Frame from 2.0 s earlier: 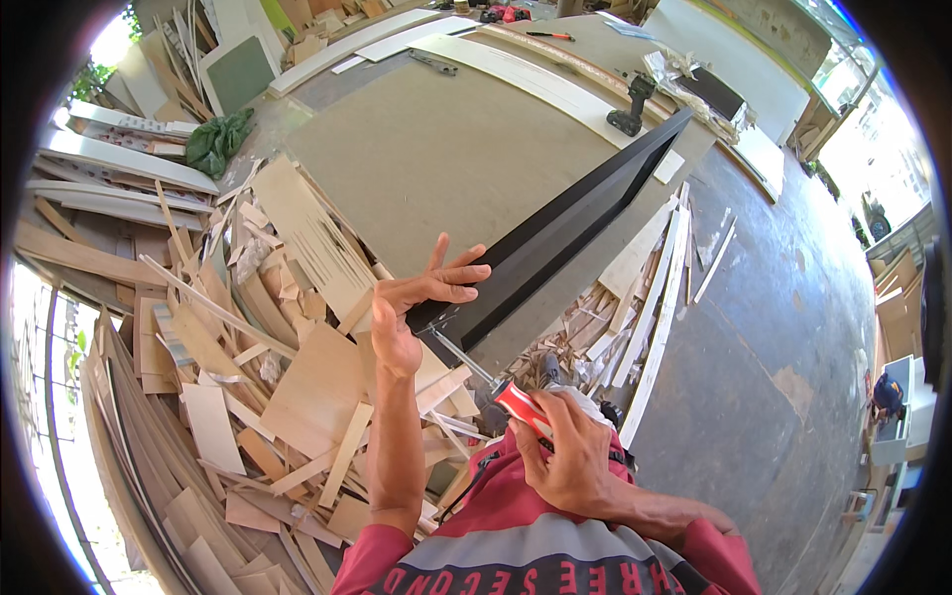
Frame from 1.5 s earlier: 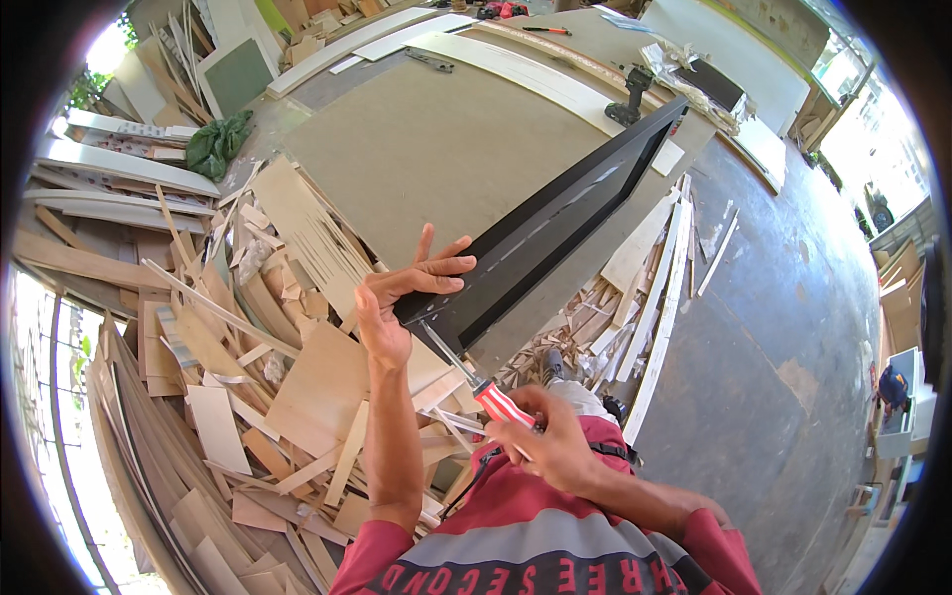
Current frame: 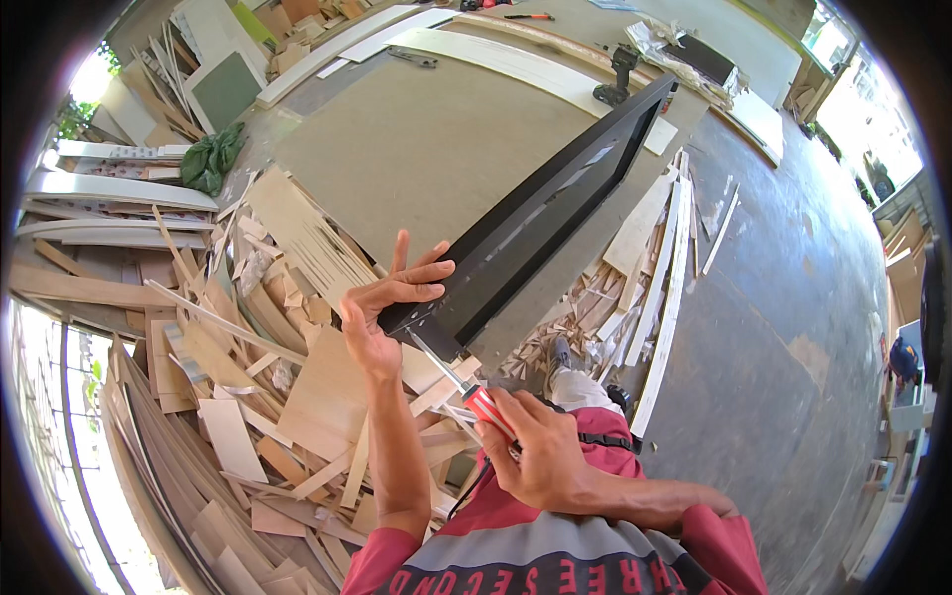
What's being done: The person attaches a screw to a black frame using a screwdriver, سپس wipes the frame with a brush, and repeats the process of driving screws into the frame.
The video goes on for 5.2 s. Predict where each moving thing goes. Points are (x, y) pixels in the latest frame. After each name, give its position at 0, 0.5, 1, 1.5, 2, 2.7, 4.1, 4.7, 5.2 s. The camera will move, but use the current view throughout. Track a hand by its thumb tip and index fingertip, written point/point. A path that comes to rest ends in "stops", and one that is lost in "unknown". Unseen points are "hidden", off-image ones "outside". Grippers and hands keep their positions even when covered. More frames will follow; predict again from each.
black-framed glass door panel: (535, 216) (540, 213) (552, 204) (562, 191) (537, 210) (494, 258) (618, 310) (738, 581) (806, 572)
red-handled screwdriver: (472, 396) (464, 408) (454, 403) (639, 265) (639, 177) (618, 154) (627, 150) hidden hidden
left hand: (332, 302)/(438, 290) (332, 309)/(437, 297) (320, 311)/(423, 291) (349, 324)/(370, 281) (318, 370)/(302, 342) (283, 416)/(283, 396) (561, 568)/(529, 541) unknown
right hand: (485, 423)/(489, 395) (487, 424)/(460, 416) (478, 410)/(455, 423) (639, 280)/(630, 281) (641, 187)/(645, 182) (626, 161)/(631, 156) (646, 182)/(637, 198) (599, 216)/(582, 214) (748, 535)/(719, 589)

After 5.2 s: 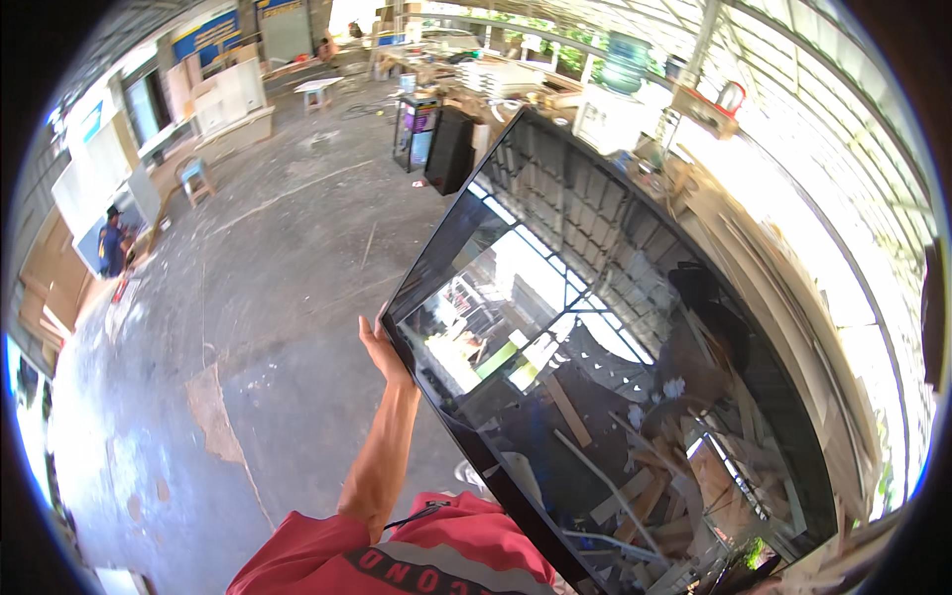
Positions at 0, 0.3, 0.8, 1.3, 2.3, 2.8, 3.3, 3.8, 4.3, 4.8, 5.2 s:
black-framed glass door panel: (610, 364) (565, 287) (506, 214) (429, 189) (402, 86) (427, 116) (432, 123) (436, 127) (432, 116) (429, 113) (429, 121)
left hand: (365, 317)/(397, 304) (371, 308)/(392, 300) (364, 273)/(375, 273) (341, 261)/(362, 257) (299, 205)/(312, 225) (307, 198)/(315, 220) (318, 135)/(326, 149) (335, 144)/(340, 162) stops
right hand: (770, 551)/(780, 506) (756, 433)/(751, 378) (649, 236)/(642, 204) (468, 118)/(484, 105) (410, 86)/(426, 94) (435, 117)/(449, 123) (439, 122)/(449, 128) (437, 128)/(447, 135) (440, 116)/(449, 122) (439, 112)/(449, 118) (434, 120)/(444, 127)

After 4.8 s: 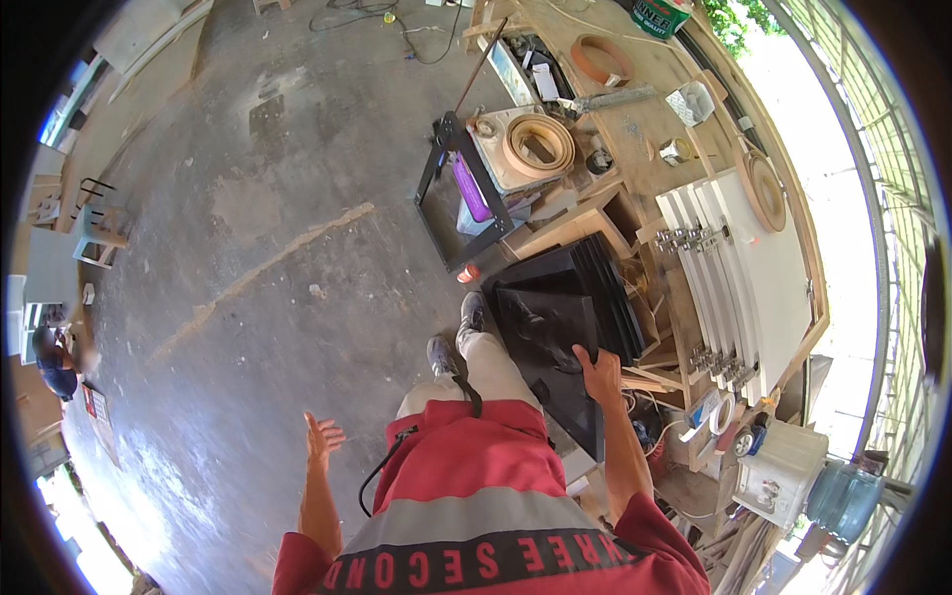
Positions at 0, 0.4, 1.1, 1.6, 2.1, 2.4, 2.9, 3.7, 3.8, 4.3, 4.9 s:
black-framed glass door panel: (547, 342) (537, 353) (524, 330) (525, 319) (534, 317) (537, 310) (556, 316) stops
open black rectangular frame: (460, 193) (460, 193) (460, 193) (460, 193) (460, 193) (460, 193) (460, 193) (460, 193) (461, 189) (462, 196) (427, 224)
left hand: (305, 412)/(333, 421) (301, 425)/(331, 429) (305, 461)/(332, 459) (301, 447)/(327, 447) (310, 427)/(334, 429) (324, 408)/(346, 414) (325, 369)/(345, 381) (270, 311)/(287, 328) (254, 308)/(272, 324) (238, 357)/(257, 376) (225, 309)/(242, 329)
right hand: (575, 347)/(591, 361) (551, 337)/(568, 349) (529, 312)/(547, 325) (533, 307)/(550, 321) (553, 307)/(564, 309) (553, 321)/(563, 312) (575, 303)/(589, 296) (514, 203)/(528, 197) (497, 187)/(511, 185) (464, 200)/(480, 182) (415, 210)/(434, 220)

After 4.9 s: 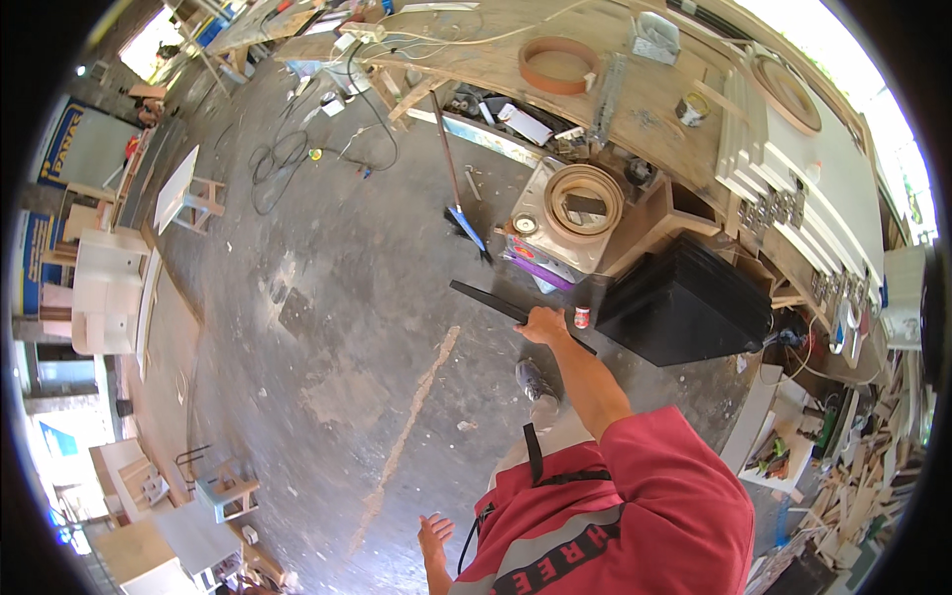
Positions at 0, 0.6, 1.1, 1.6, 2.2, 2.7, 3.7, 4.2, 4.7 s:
open black rectangular frame: (521, 315) (629, 445) (685, 580) outside outside outside hidden hidden hidden
left hand: (419, 516)/(440, 515) (578, 445)/(600, 389) (692, 585)/(698, 571) outside outside unknown
right hand: (515, 330)/(534, 323) (646, 488)/(662, 487) outside outside outside outside outside outside outside

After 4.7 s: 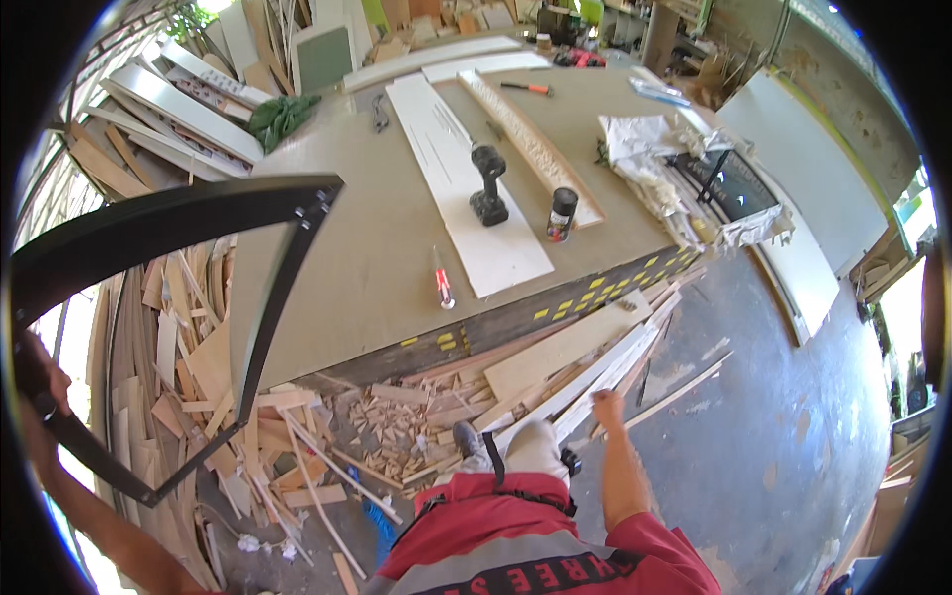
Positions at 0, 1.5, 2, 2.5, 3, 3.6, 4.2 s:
open black rectangular frame: hidden (337, 252) (310, 261) (288, 290) (288, 291) (282, 294) (280, 293)
paintbrush with orange handle: hidden (713, 223) (535, 267) (402, 267) (450, 364) (417, 333) (362, 361)
right hand: (594, 392)/(595, 396) (703, 234)/(713, 239) (524, 272)/(540, 261) (405, 271)/(407, 255) (447, 360)/(451, 357) (420, 339)/(423, 331) (368, 366)/(365, 363)

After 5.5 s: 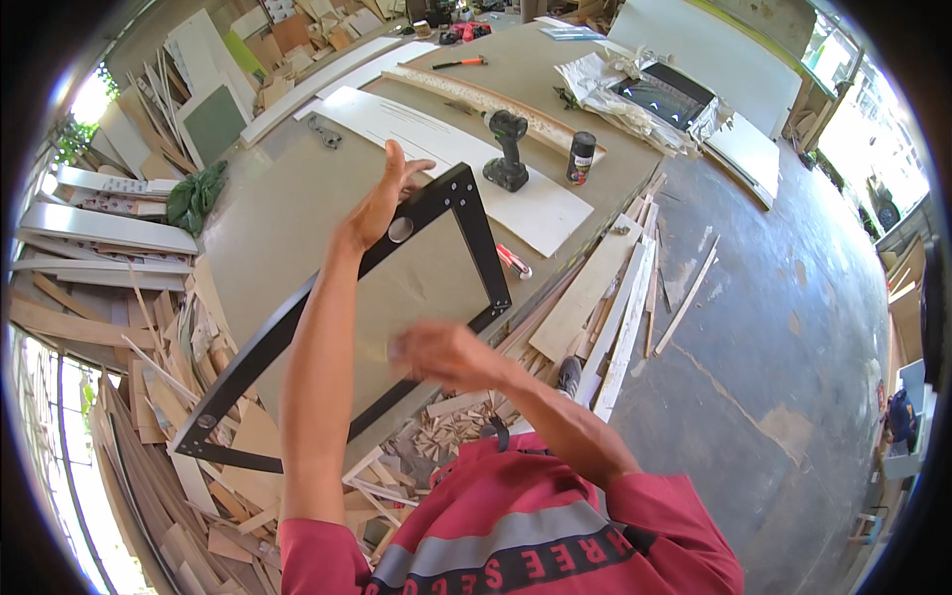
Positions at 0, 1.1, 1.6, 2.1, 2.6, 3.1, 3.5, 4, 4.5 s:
open black rectangular frame: (364, 320) (370, 337) (368, 340) (350, 353) (305, 397) (287, 408) (294, 412) stops
paintbrush with orange handle: (416, 353) (554, 251) (500, 319) (392, 402) (332, 480) (383, 422) (341, 494) (359, 488) (330, 515)
left hand: (390, 142)/(438, 163) (442, 198)/(452, 207) (252, 349)/(259, 343) (226, 390)/(232, 375) (224, 427)/(228, 405) (237, 427)/(234, 415) (241, 428)/(234, 416) (246, 431)/(234, 405) (241, 424)/(229, 413)
right hand: (427, 338)/(418, 333) (523, 277)/(527, 262) (494, 343)/(488, 330) (390, 432)/(378, 418) (336, 484)/(331, 482) (384, 428)/(379, 425) (340, 494)/(337, 493) (369, 497)/(369, 493) (337, 523)/(335, 519)

